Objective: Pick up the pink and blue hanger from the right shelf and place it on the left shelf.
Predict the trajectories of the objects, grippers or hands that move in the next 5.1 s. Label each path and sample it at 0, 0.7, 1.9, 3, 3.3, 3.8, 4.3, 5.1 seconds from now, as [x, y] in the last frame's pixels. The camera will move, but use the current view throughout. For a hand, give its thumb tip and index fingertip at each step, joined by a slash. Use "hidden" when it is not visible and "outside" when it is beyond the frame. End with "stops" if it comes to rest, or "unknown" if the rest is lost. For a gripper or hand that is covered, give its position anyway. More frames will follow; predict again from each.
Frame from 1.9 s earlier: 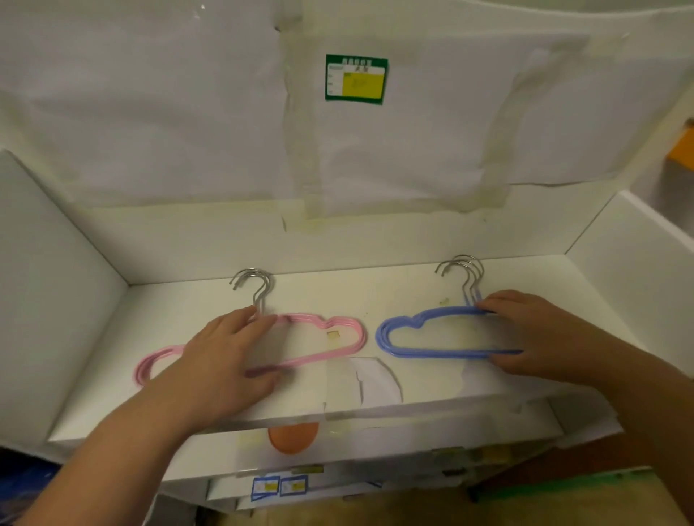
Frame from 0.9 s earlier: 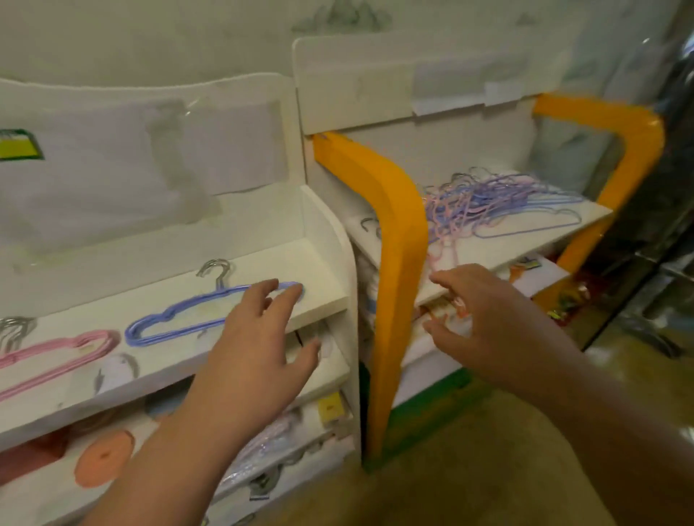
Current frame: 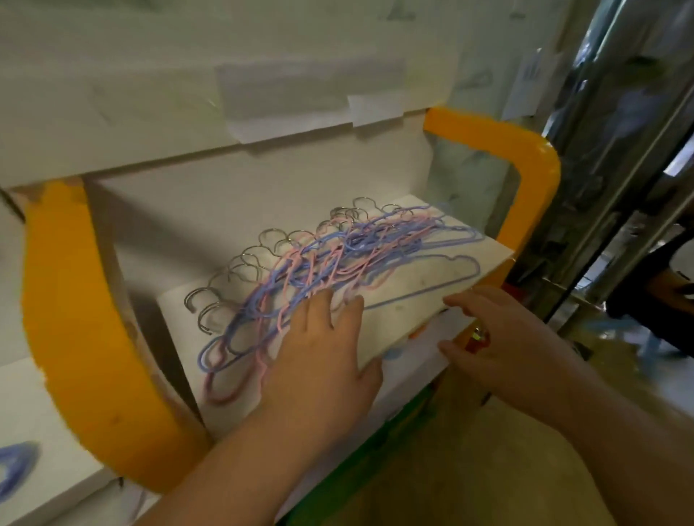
pink hanger: hidden [288, 280] [282, 284] outside hidden hidden outside outside
blue hanger: hidden [416, 208] [408, 209] [302, 495] outside outside outside outside
left hand: [382, 354]/[363, 284] [354, 266]/[298, 257] [341, 275]/[294, 245] unknown
right hand: [438, 344]/[436, 294] [415, 241]/[403, 216] [407, 228]/[384, 204] outside/[234, 432] outside outside outside outside

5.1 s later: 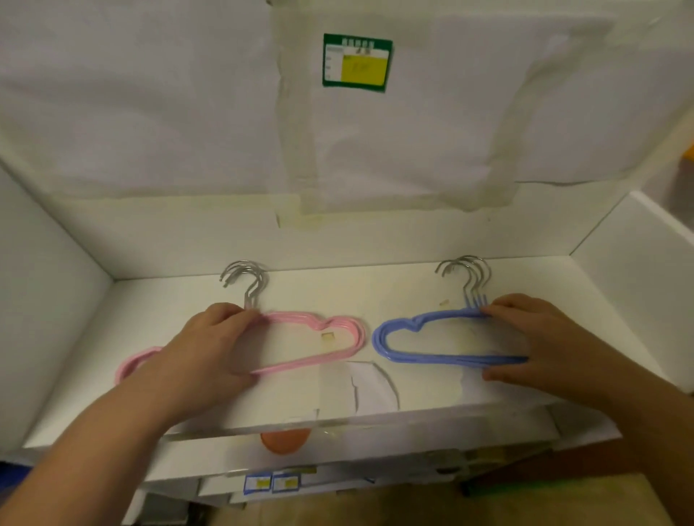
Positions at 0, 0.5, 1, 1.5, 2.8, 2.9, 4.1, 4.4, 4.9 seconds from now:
left hand: [257, 380]/[261, 313] [298, 370]/[286, 304] [396, 348]/[390, 288] outside outside outside outside outside outside
right hand: [477, 370]/[474, 301] [483, 363]/[475, 299] [589, 359]/[598, 302] outside outside outside outside outside outside

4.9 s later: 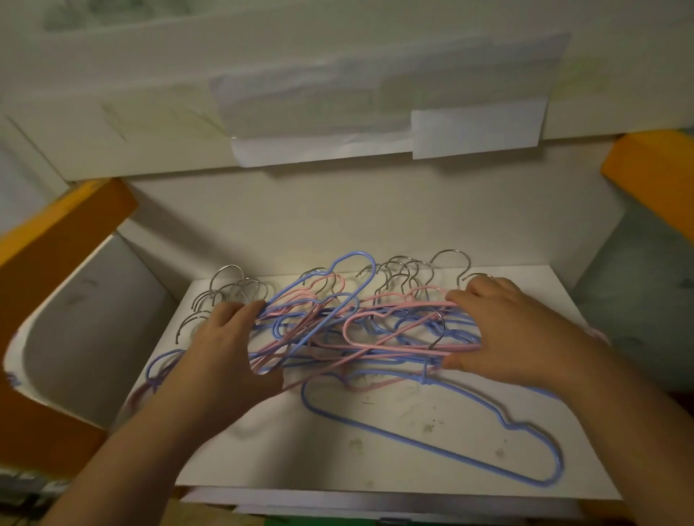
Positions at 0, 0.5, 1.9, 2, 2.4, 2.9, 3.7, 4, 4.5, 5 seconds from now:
blue hanger: [266, 334] [218, 368] outside outside outside outside outside stops
pink hanger: [455, 329] [425, 360] outside outside outside outside outside outside outside outside
left hand: [287, 374]/[266, 295] [240, 412]/[212, 317] outside outside outside outside outside outside outside outside
right hand: [435, 364]/[440, 300] [393, 409]/[407, 322] outside outside outside outside outside outside outside outside

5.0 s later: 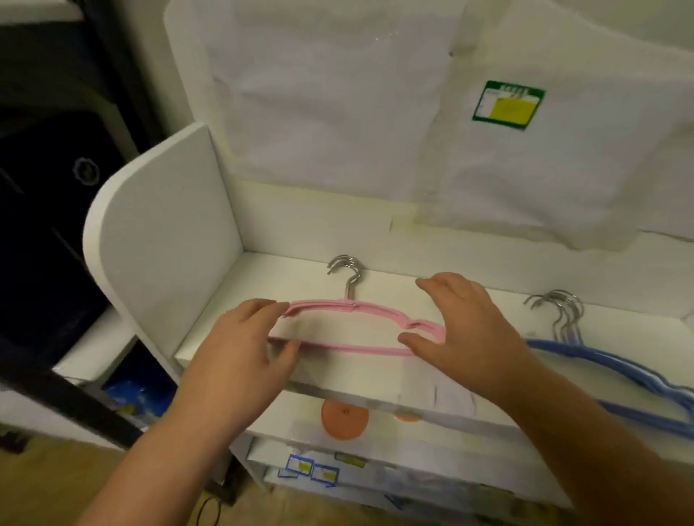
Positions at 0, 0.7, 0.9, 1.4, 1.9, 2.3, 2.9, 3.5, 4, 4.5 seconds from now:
left hand: [297, 337]/[294, 298] outside outside outside outside outside outside outside outside outside
right hand: [397, 330]/[413, 273] outside unknown

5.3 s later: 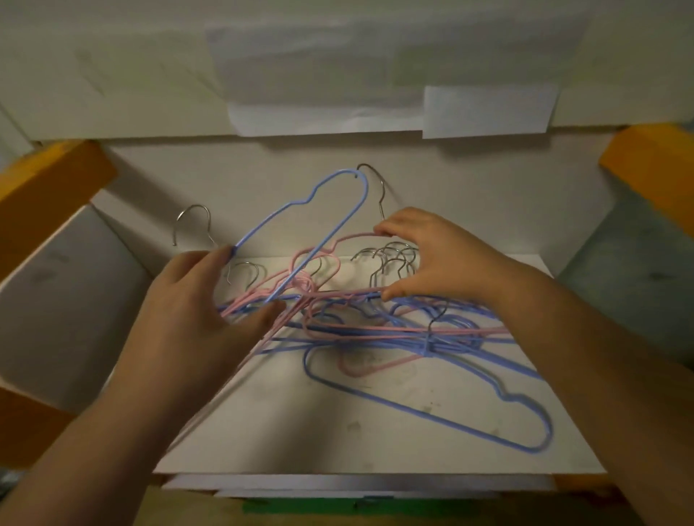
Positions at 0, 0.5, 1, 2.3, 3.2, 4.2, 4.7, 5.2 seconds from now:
blue hanger: [239, 284] [223, 255] [242, 306] [287, 322] [105, 477] outside outside outside
pink hanger: [385, 264] [359, 256] [342, 288] [352, 283] stops
blue hanger: [425, 390] [425, 390] [425, 390] [417, 376] [342, 406] outside outside outside
left hand: [280, 306]/[232, 241] [256, 277]/[210, 211] [272, 333]/[234, 279] [326, 345]/[291, 291] [161, 513]/[97, 399] outside outside outside
right hand: [380, 297]/[371, 229] [353, 288]/[354, 220] [343, 318]/[339, 262] [415, 411]/[405, 335] [340, 459]/[338, 355] outside outside outside

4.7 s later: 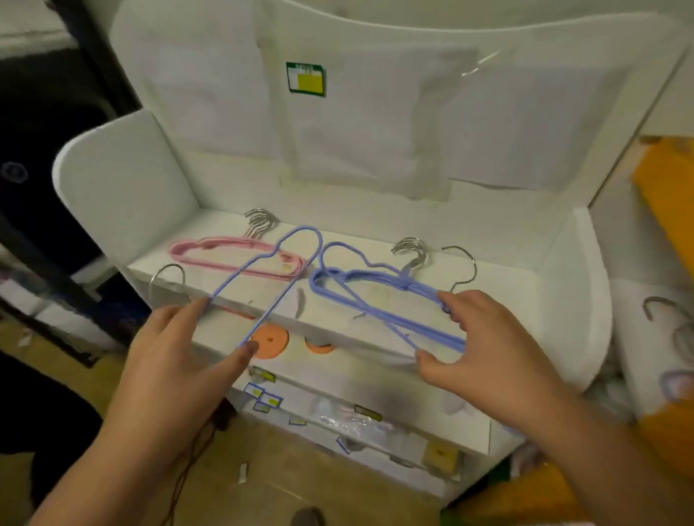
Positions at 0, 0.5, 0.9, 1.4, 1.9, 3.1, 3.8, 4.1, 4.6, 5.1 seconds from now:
blue hanger: [219, 325] [353, 277] [392, 294] [369, 287] hidden hidden hidden hidden hidden hidden
blue hanger: [432, 325] [429, 255] [437, 261] [393, 272] [361, 279] outside hidden hidden hidden hidden
left hand: [255, 345]/[205, 292] [350, 305]/[365, 259] [395, 322]/[413, 279] [309, 258]/[312, 232] [277, 258]/[282, 235] unknown
right hand: [415, 356]/[431, 291] [414, 285]/[458, 245] [426, 293]/[469, 249] [390, 299]/[412, 252] [379, 311]/[397, 262] unknown

